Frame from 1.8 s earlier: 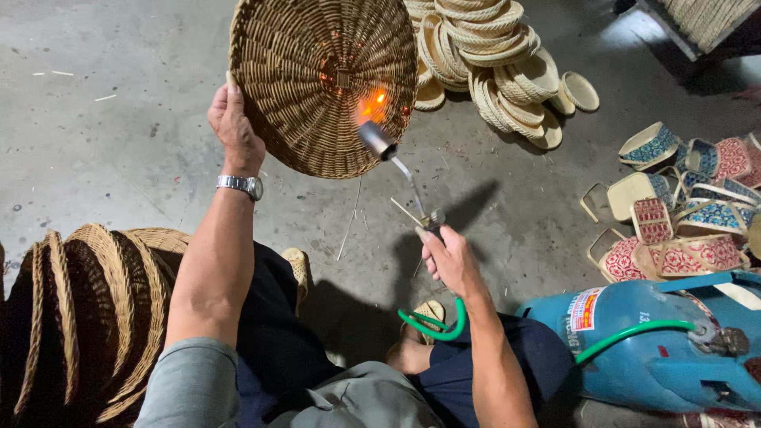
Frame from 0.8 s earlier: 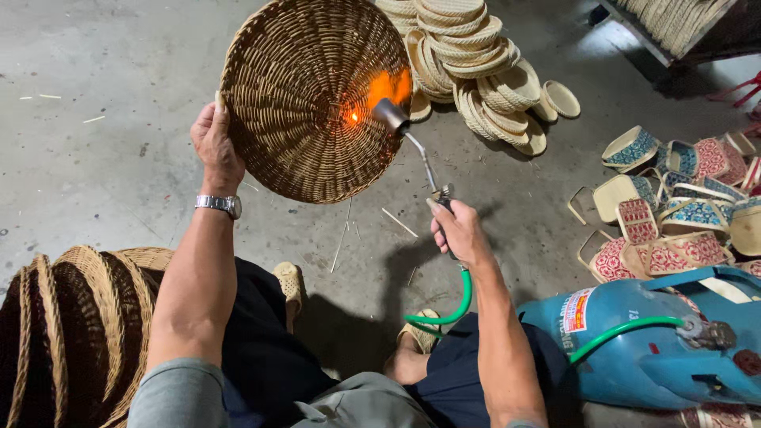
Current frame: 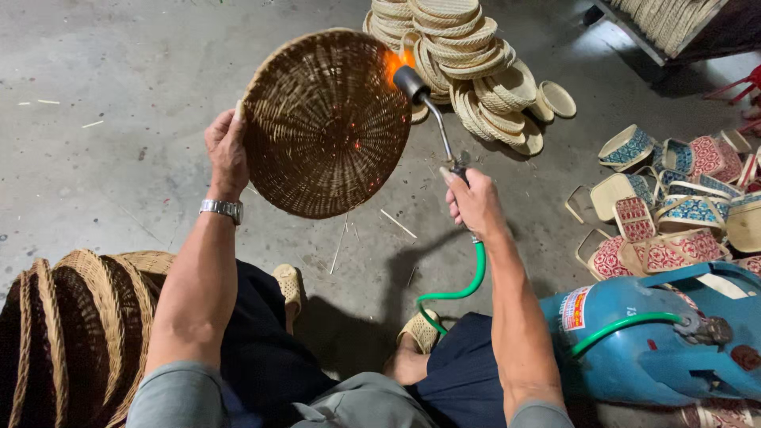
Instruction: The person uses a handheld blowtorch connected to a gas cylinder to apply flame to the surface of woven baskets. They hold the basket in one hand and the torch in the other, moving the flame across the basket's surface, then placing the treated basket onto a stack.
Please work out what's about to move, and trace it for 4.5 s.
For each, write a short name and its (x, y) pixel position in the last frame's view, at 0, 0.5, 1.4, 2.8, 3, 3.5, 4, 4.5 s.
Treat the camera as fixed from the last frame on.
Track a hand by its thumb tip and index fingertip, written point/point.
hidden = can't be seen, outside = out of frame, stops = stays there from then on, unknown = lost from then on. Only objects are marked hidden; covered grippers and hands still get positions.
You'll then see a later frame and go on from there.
round brown woven basket lid: (326, 124) (328, 134) (321, 117) (297, 93) (316, 90) (375, 102) (376, 202) (365, 195)
gas blowtorch with green hose: (448, 150) (436, 160) (428, 204) (421, 192) (452, 185) (460, 182) (499, 189) (501, 184)
left hand: (238, 112)/(250, 110) (252, 114)/(263, 113) (238, 115)/(248, 110) (208, 118)/(220, 110) (217, 123)/(231, 113) (263, 138)/(278, 133) (288, 140)/(304, 142) (294, 144)/(303, 147)
right hand: (444, 176)/(449, 194) (437, 186)/(441, 203) (425, 222)/(426, 238) (411, 220)/(413, 228) (431, 201)/(430, 205) (432, 199)/(438, 191) (471, 232)/(477, 230) (479, 210)/(480, 213)

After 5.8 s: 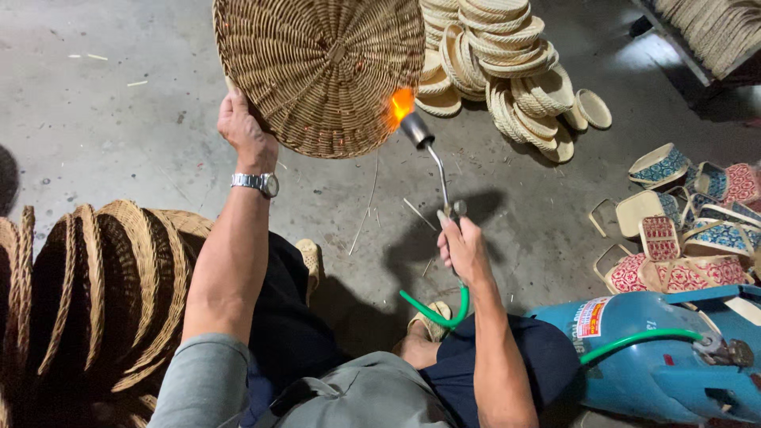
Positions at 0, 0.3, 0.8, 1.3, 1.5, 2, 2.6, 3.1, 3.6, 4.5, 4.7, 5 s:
round brown woven basket lid: (321, 62) (323, 60) (320, 55) (331, 68) (338, 75) (346, 96) (349, 137) (341, 220) (343, 220) (392, 144) stops
gas blowtorch with green hose: (445, 196) (427, 194) (463, 185) (439, 192) (469, 179) (473, 172) (426, 193) (491, 207) (500, 225) (444, 187) (474, 179) (448, 185)
left hand: (232, 90)/(244, 82) (234, 90)/(244, 84) (224, 85)/(238, 81) (233, 85)/(244, 84) (238, 83)/(250, 82) (254, 83)/(266, 84) (299, 106)/(298, 102) (345, 192)/(345, 180) (336, 190)/(340, 188) (318, 113)/(322, 128) stops
right hand: (441, 217)/(441, 237) (431, 215)/(432, 235) (457, 206)/(452, 218) (445, 211)/(441, 225) (460, 197)/(455, 210) (470, 196)/(463, 207) (431, 216)/(428, 229) (485, 226)/(477, 236) (494, 245)/(484, 254) (448, 212)/(447, 234) (465, 199)/(461, 216) (452, 209)/(451, 229)

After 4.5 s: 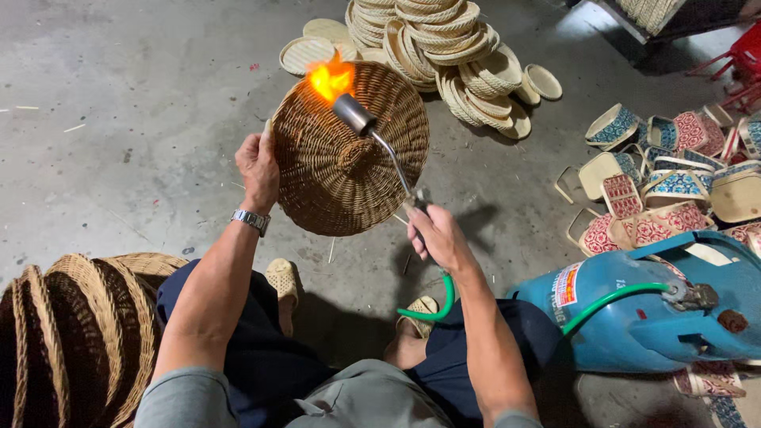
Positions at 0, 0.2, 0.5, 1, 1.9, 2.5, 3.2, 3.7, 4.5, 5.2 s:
round brown woven basket lid: (350, 149) (345, 149) (347, 146) (328, 118) (330, 109) (307, 91) (291, 88) (264, 75) (285, 88) (284, 98)
gas blowtorch with green hose: (405, 184) (432, 171) (408, 182) (447, 222) (411, 152) (442, 227) (438, 192) (417, 221) (390, 179) (378, 180)
left hand: (267, 130)/(275, 144) (265, 130)/(273, 142) (269, 127)/(275, 141) (234, 122)/(247, 130) (236, 122)/(249, 127) (202, 121)/(221, 127) (188, 123)/(205, 124) (167, 124)/(186, 122) (194, 118)/(209, 124) (216, 118)/(226, 126)
right hand: (413, 208)/(416, 230) (427, 192)/(427, 210) (417, 205)/(419, 224) (446, 235)/(441, 247) (407, 179)/(409, 200) (445, 245)/(437, 255) (434, 214)/(428, 223) (421, 248)/(418, 257) (396, 203)/(405, 222) (381, 205)/(394, 214)

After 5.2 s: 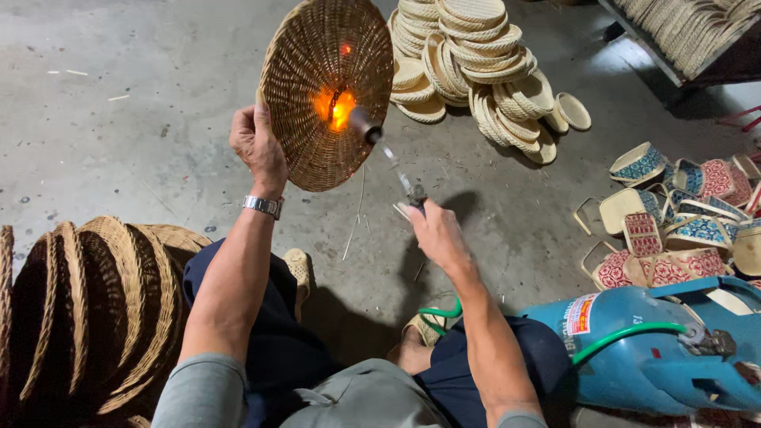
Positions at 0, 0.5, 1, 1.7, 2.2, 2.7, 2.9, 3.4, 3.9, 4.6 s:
round brown woven basket lid: (326, 93) (334, 97) (347, 100) (327, 79) (288, 71) (272, 62) (279, 64) (325, 83) (335, 96) (336, 109)
gas blowtorch with green hose: (405, 183) (400, 185) (398, 152) (389, 176) (392, 209) (415, 213) (441, 205) (479, 149) (402, 198) (413, 182)
left hand: (259, 103)/(267, 113) (266, 106)/(273, 115) (269, 110)/(277, 117) (245, 108)/(254, 115) (202, 103)/(216, 105) (184, 106)/(193, 99) (183, 103)/(194, 92) (217, 96)/(223, 105) (246, 106)/(251, 111) (257, 107)/(258, 118)
right hand: (406, 209)/(417, 219) (411, 205)/(419, 221) (408, 175)/(412, 193) (391, 207)/(397, 228) (398, 231)/(407, 251) (425, 238)/(427, 254) (443, 231)/(440, 242) (479, 171)/(475, 184) (420, 217)/(431, 238) (425, 201)/(435, 220)

